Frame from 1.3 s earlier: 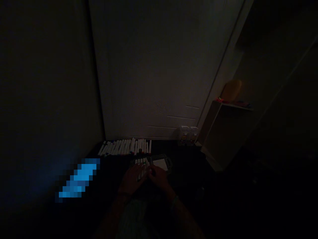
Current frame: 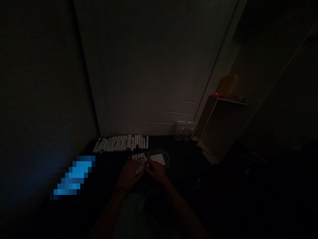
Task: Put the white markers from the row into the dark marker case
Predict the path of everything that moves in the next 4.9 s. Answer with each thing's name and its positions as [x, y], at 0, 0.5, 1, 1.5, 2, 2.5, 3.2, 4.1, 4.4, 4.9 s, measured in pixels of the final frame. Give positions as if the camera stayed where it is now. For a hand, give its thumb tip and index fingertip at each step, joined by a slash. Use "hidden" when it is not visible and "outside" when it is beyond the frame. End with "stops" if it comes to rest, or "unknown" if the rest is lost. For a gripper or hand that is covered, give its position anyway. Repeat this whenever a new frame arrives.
white marker: [146, 161] [144, 159] [144, 159] [144, 160] [147, 159] [149, 158] [147, 163] [141, 174] [141, 172] [139, 169]
left hand: [143, 170]/[143, 162] [143, 170]/[143, 162] [143, 170]/[143, 162] [143, 170]/[143, 162] [142, 171]/[143, 162] [141, 171]/[142, 162] [137, 168]/[141, 161] [131, 175]/[131, 175] [129, 174]/[129, 174] [127, 170]/[129, 167]
right hand: [148, 168]/[146, 164] [148, 167]/[146, 165] [148, 167]/[146, 165] [148, 167]/[146, 165] [153, 161]/[150, 159] [160, 157]/[155, 158] [156, 160]/[151, 161] [152, 169]/[148, 171] [151, 167]/[148, 168] [150, 165]/[146, 164]

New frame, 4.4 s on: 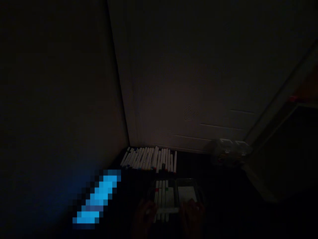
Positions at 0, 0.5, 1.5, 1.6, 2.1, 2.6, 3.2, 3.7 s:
white marker: [168, 210] [167, 208] [179, 199] [179, 198] [176, 201] [171, 199] [173, 201] [173, 205]
left hand: [154, 208]/[154, 205] [152, 204]/[155, 196] [176, 233]/[177, 208] [175, 229]/[177, 208] [169, 220]/[171, 203] [170, 224]/[169, 205] [158, 206]/[158, 195] [161, 210]/[163, 203]
right hand: [183, 209]/[178, 206] [182, 210]/[176, 204] [190, 205]/[187, 196] [190, 204]/[187, 196] [189, 204]/[185, 199] [187, 206]/[182, 200] [192, 207]/[185, 201] [190, 209]/[182, 202]

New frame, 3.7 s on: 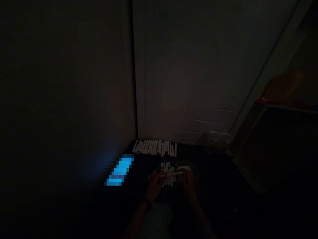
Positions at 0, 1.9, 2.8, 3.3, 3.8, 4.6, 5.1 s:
white marker: [174, 174] [180, 173] [184, 169] [183, 167] [181, 168] [176, 170] [177, 171]
white marker with green band: [135, 146] [142, 139] [183, 151] stops
left hand: [166, 176]/[167, 175] [145, 141]/[144, 142] [179, 149]/[180, 151] [174, 171]/[173, 165] [172, 184]/[172, 172] [167, 170]/[168, 170] [169, 170]/[169, 170]
right hand: [186, 174]/[181, 172] [192, 174]/[190, 175] [196, 173]/[193, 172] [196, 172]/[193, 170] [191, 172]/[188, 171] [188, 172]/[184, 168] [189, 171]/[185, 170]

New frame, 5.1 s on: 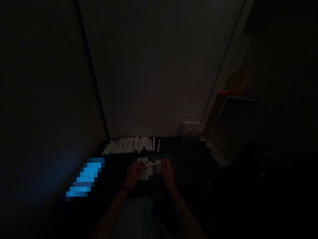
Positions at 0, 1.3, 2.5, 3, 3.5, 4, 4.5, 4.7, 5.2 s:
white marker: [154, 164] [158, 160] [146, 167] stops
left hand: [144, 166]/[145, 166] [147, 173]/[145, 161] [139, 174]/[142, 170] [139, 173]/[142, 169] stops
right hand: [164, 162]/[161, 161] [170, 158]/[168, 157] [157, 157]/[155, 156] [158, 166]/[154, 164] stops

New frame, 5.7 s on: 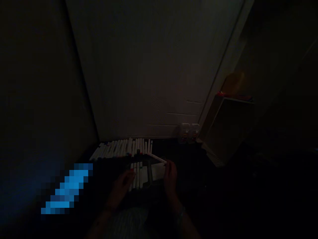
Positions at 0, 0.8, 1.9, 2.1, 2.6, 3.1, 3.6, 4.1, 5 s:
white marker: [158, 158] [145, 175] [151, 164] [152, 160] [145, 169] [150, 166] [147, 169] [146, 174] [162, 142]
right hand: [168, 166]/[165, 162] [158, 171]/[153, 170] [165, 166]/[162, 164] [162, 168]/[159, 164] [159, 169]/[156, 167] [161, 167]/[158, 166] [159, 169]/[156, 167] [158, 169]/[154, 168] [164, 143]/[165, 144]

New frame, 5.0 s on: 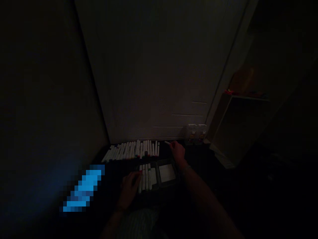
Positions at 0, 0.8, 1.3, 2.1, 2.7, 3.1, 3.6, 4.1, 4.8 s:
white marker: [169, 143] [162, 146] [161, 146] [162, 149] stops
white marker with green band: [158, 149] [158, 149] [158, 149] [166, 146] [159, 160] [155, 166] [153, 168] [152, 172] [155, 169]
left hand: [141, 176]/[142, 173] [141, 176]/[142, 173] [141, 176]/[142, 173] [140, 176]/[141, 173] [144, 177]/[145, 170] [153, 190]/[153, 172] stops
right hand: [171, 144]/[172, 145] [160, 151]/[161, 151] [159, 150]/[161, 149] [168, 152]/[165, 151] [162, 172]/[158, 169] [154, 183]/[152, 172] [155, 182]/[151, 175] [157, 179]/[153, 172] [161, 175]/[158, 169]

